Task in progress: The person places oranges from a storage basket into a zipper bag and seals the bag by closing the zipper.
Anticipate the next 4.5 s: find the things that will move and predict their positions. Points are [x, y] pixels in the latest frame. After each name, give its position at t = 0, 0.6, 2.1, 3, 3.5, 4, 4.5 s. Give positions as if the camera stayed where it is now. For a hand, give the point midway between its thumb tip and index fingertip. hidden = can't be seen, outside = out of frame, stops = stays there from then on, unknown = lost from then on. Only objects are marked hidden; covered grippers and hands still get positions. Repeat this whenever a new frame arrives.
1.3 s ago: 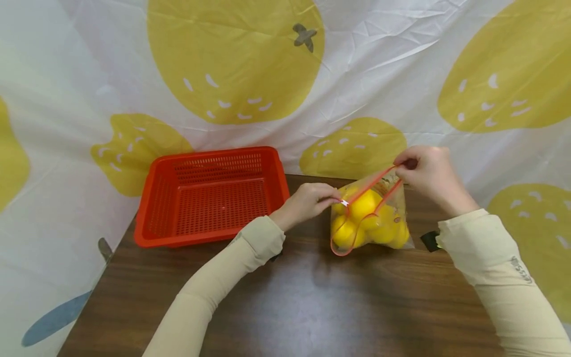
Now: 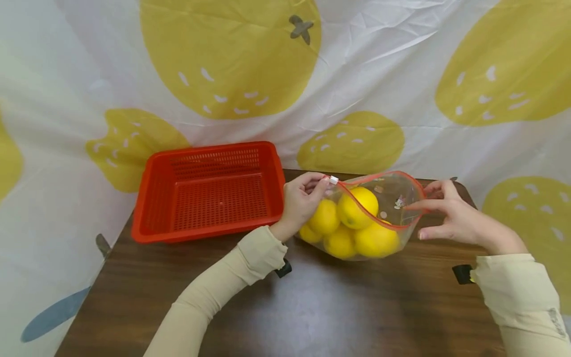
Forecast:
left hand: [329, 179] [319, 176] [332, 180] [321, 180] [319, 173] [331, 158] [336, 152]
right hand: [408, 220] [426, 207] [336, 181] [405, 194] [428, 203] [427, 242] [388, 197]

